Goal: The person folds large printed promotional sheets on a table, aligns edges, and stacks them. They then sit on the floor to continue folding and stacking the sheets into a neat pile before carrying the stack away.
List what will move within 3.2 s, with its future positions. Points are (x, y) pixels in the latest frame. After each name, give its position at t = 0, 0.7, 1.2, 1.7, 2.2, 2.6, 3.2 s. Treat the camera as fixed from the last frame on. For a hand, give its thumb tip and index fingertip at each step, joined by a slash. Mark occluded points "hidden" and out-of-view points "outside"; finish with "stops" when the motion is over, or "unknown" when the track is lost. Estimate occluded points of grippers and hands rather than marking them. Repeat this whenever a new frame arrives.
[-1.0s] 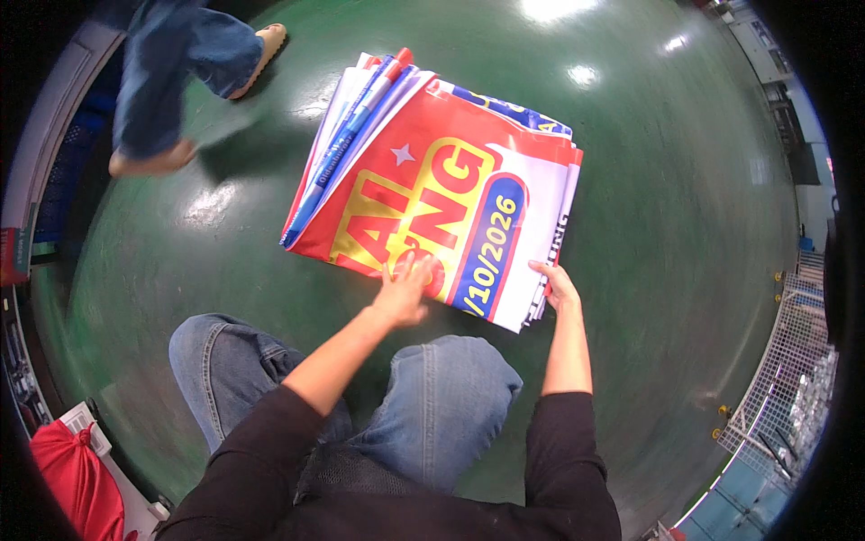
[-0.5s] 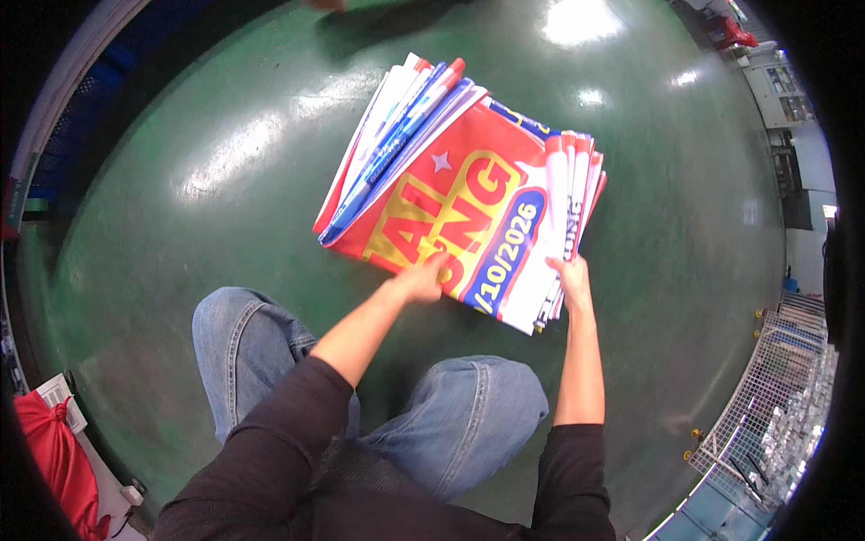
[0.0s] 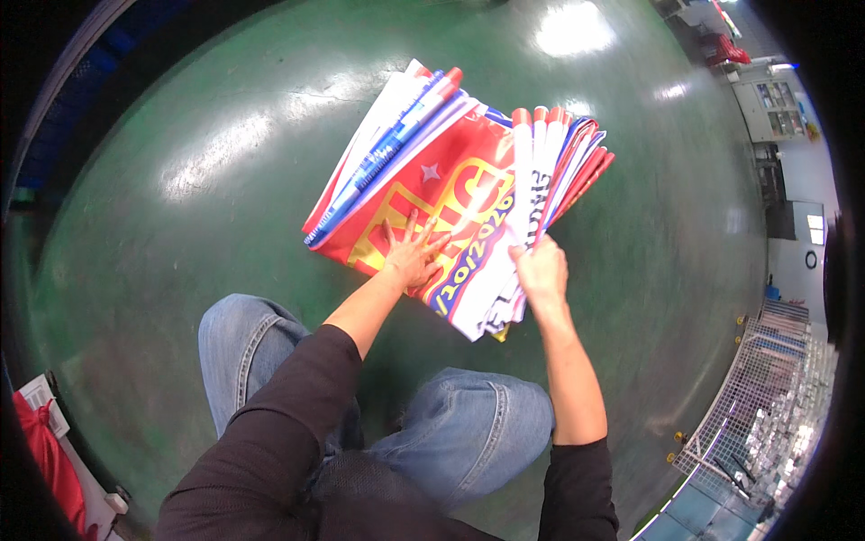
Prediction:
stack of printed promotional sheets: (453, 203) (402, 147) (394, 160) (388, 177) (392, 221) (385, 215) (378, 230)
left hand: (440, 264)/(449, 234) (342, 242)/(334, 229) (349, 206)/(307, 234) (319, 199)/(278, 214) (304, 216)/(306, 225) (298, 218)/(308, 224) (287, 229)/(296, 241)
right hand: (512, 247)/(528, 245) (337, 167)/(355, 169) (470, 105)/(498, 89) (478, 159)/(504, 165) (475, 239)/(496, 240) (471, 230)/(490, 239) (481, 235)/(494, 250)

